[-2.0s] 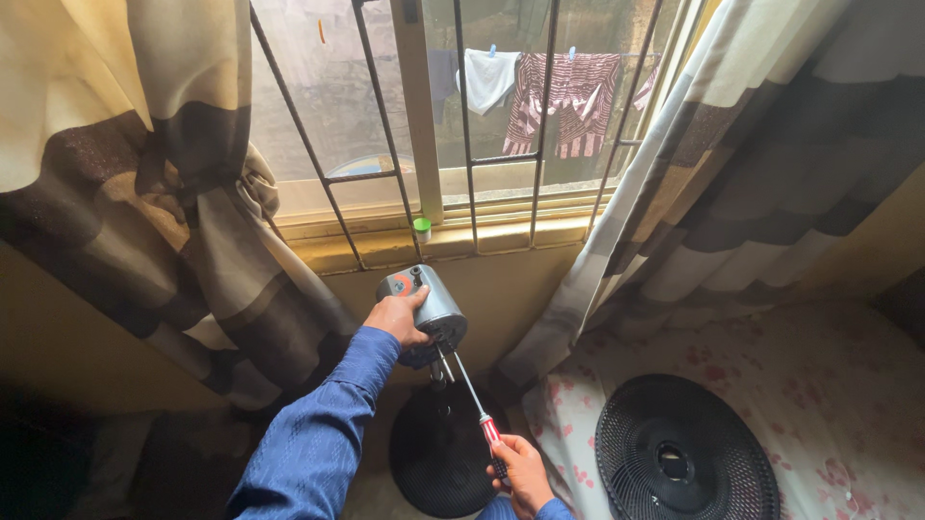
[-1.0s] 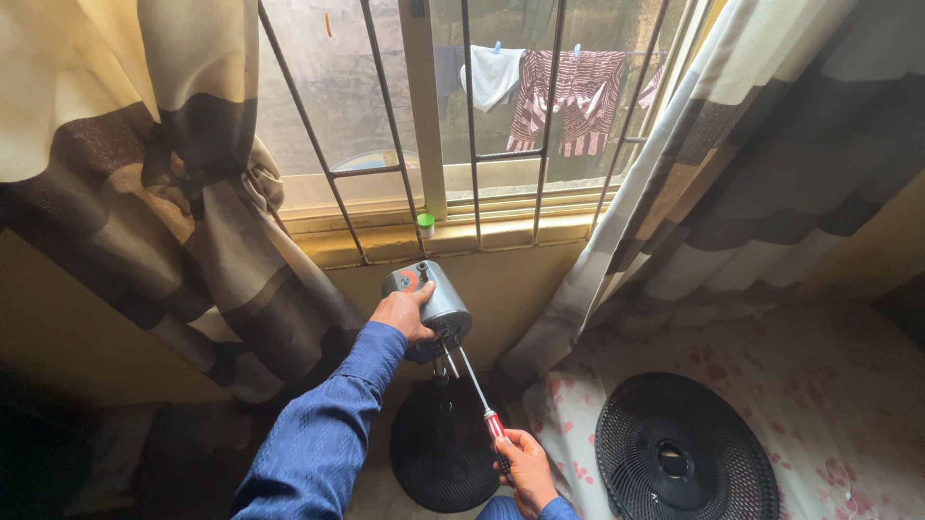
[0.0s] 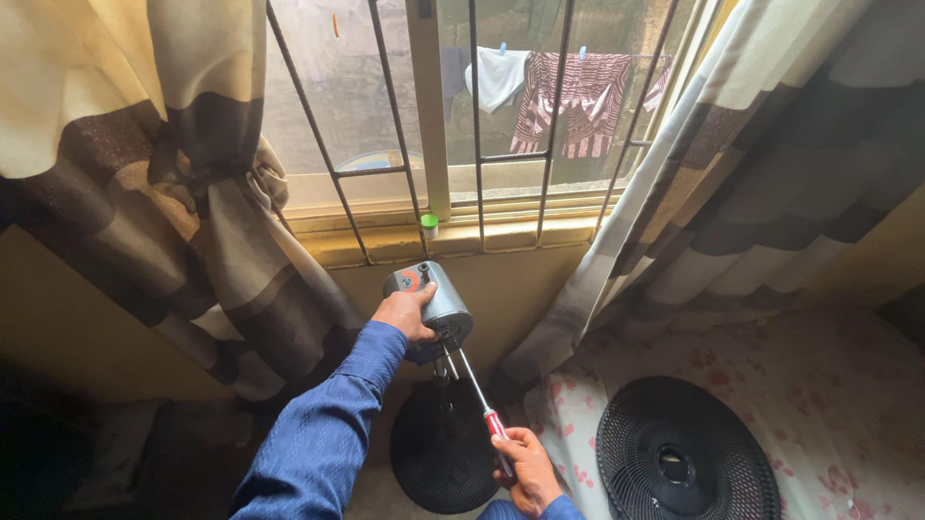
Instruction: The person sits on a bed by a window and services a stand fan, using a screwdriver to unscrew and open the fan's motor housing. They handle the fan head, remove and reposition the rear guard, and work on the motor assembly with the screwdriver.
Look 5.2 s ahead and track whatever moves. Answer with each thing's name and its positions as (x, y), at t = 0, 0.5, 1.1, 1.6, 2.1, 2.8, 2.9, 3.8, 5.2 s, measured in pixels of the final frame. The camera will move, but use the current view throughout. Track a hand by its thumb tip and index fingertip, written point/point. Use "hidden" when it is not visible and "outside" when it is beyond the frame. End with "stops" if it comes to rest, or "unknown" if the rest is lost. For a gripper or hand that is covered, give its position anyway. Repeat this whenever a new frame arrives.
right hand: (493, 429)/(498, 428) (510, 424)/(504, 435) (509, 426)/(492, 439) (501, 415)/(496, 419) (520, 413)/(506, 433) (511, 423)/(509, 423) (519, 414)/(512, 426) (491, 423)/(492, 419) (510, 416)/(489, 426)

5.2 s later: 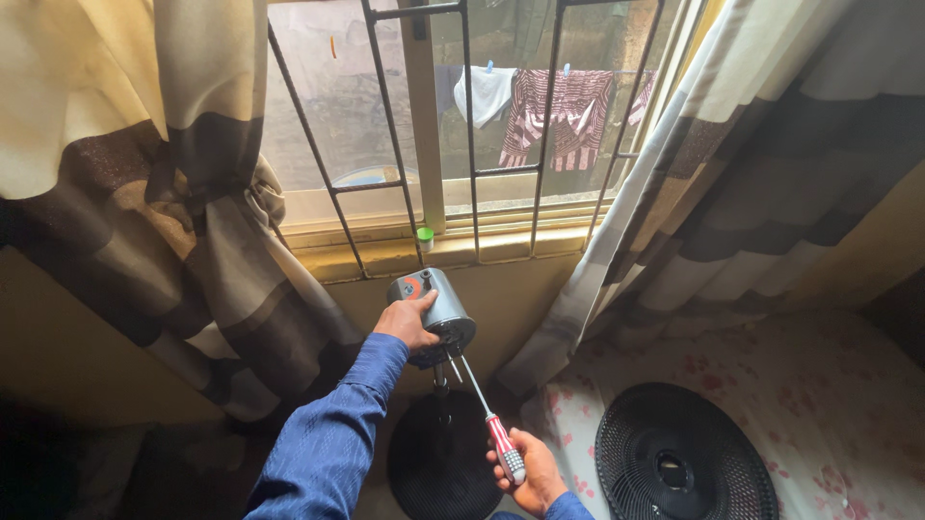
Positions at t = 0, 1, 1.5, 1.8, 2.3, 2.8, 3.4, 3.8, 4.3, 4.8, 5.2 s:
red and white handled screwdriver: (491, 417) (492, 419) (493, 418) (493, 419) (491, 420) (490, 421) (494, 422) (496, 426) (500, 429) (500, 435) (502, 439)
left hand: (434, 340)/(435, 289) (432, 343)/(432, 291) (430, 344)/(430, 293) (430, 345)/(429, 293) (436, 346)/(430, 294) (434, 344)/(427, 294) (443, 344)/(432, 297) (449, 333)/(434, 301) (417, 382)/(412, 386) (463, 354)/(471, 350) (460, 346)/(468, 341)
right hand: (509, 426)/(489, 436) (501, 434)/(500, 430) (507, 429)/(504, 437) (498, 436)/(499, 430) (502, 432)/(497, 424) (502, 434)/(497, 426) (505, 434)/(499, 426) (508, 438)/(503, 430) (510, 439)/(504, 431) (512, 444)/(504, 437) (515, 450)/(508, 443)

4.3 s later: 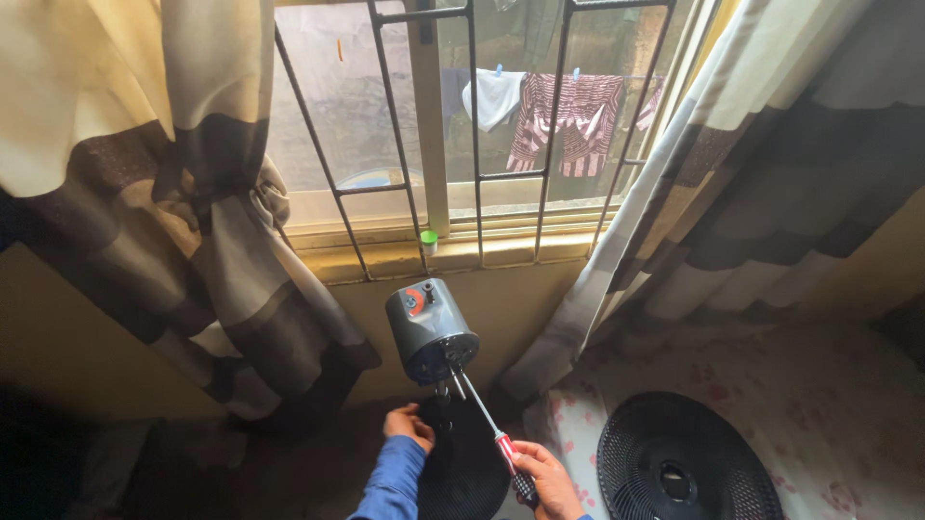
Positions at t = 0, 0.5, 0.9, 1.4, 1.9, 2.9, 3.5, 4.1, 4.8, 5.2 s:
red and white handled screwdriver: (500, 436) (500, 442) (501, 446) (507, 450) (540, 436) (523, 327) (505, 339) (518, 353) (527, 367) (523, 373)
round black motor cover plate: (442, 358) (442, 358) (442, 358) (442, 358) (442, 358) (442, 358) (443, 363) (450, 372) (453, 377) (450, 383)
left hand: (418, 386)/(413, 390) (464, 359)/(472, 355) (461, 351)/(470, 347) (456, 353)/(464, 346) (467, 367)/(470, 357) (400, 378)/(397, 372) (417, 377)/(410, 374) stops
right hand: (510, 446)/(504, 438) (511, 452)/(504, 444) (515, 458)/(507, 450) (524, 464)/(516, 458) (545, 460)/(535, 441) (501, 329)/(498, 314) (477, 337)/(476, 332) (490, 351)/(488, 346) (495, 364)/(491, 357) (492, 372)/(487, 365)

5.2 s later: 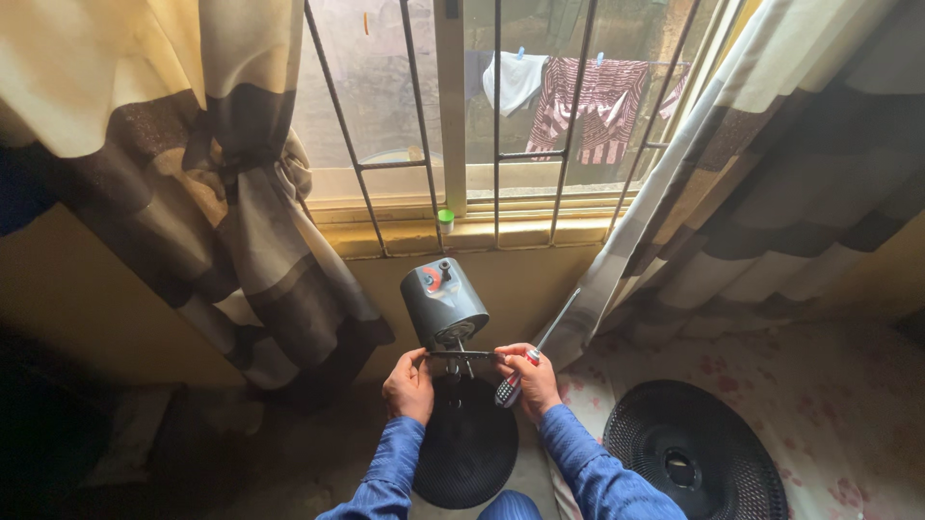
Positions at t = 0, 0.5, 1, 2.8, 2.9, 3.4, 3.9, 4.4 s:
red and white handled screwdriver: (533, 352) (536, 360) (563, 413) (660, 474) (653, 466) (648, 463) (622, 476) (601, 476)
round black motor cover plate: (462, 355) (468, 372) (489, 430) (662, 455) (658, 446) (647, 433) (654, 448) (654, 448)
left hand: (429, 357)/(422, 350) (433, 381)/(426, 377) (455, 439)/(449, 443) unknown
right hand: (503, 351)/(498, 343) (508, 360)/(504, 357) (533, 413)/(527, 406) (640, 469)/(643, 469) (643, 457)/(649, 457) (633, 451)/(637, 454) (602, 461)/(602, 463) (569, 467)/(568, 463)

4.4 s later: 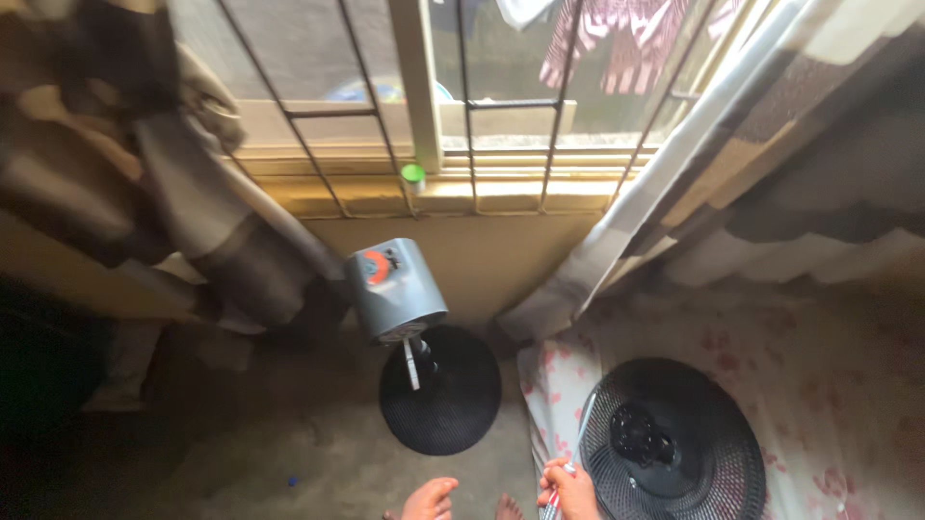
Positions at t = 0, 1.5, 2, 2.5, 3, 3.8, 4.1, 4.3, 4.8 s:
red and white handled screwdriver: (571, 465) (480, 289) (485, 276) (478, 279) (481, 322) (461, 347) (459, 345) (459, 349) (452, 359)
left hand: (463, 463)/(472, 463) (388, 278)/(396, 287) (395, 274)/(406, 290) (387, 267)/(390, 302) (379, 274)/(375, 272) (394, 301)/(410, 255) (379, 313)/(390, 260) (375, 326)/(373, 308) (382, 338)/(388, 331)
right hand: (539, 454)/(539, 448) (454, 282)/(457, 272) (459, 273)/(463, 258) (449, 276)/(455, 255) (449, 315)/(456, 309) (433, 346)/(436, 343) (431, 345)/(433, 344) (432, 346)/(435, 349) (427, 351)/(426, 358)

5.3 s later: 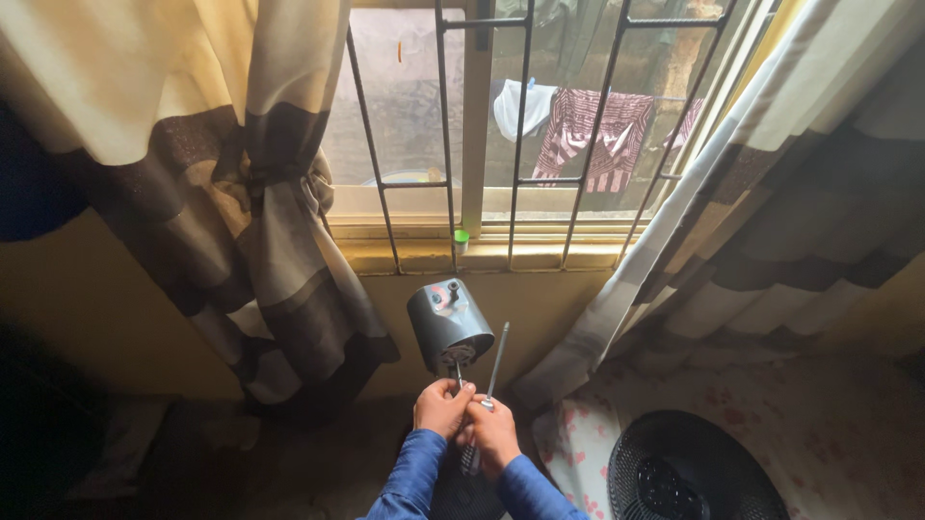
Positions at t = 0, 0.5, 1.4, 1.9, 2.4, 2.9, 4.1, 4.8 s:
red and white handled screwdriver: (487, 402) (510, 355) (513, 358) (533, 367) (502, 358) (508, 359) (519, 365) (504, 341)
grey stand fan motor head: (449, 325) (451, 324) (455, 323) (466, 316) (478, 324) (475, 329) (457, 319) (455, 323)
left hand: (473, 384)/(462, 388) (467, 387)/(459, 394) (400, 361)/(399, 360) (412, 344)/(408, 344) (433, 349)/(423, 356) (451, 381)/(446, 389) (499, 359)/(500, 378) (452, 367)/(421, 350)
right hand: (466, 403)/(460, 400) (496, 360)/(500, 343) (498, 366)/(503, 340) (516, 375)/(517, 354) (480, 368)/(500, 335) (499, 365)/(504, 336) (499, 369)/(500, 364) (485, 346)/(498, 307)

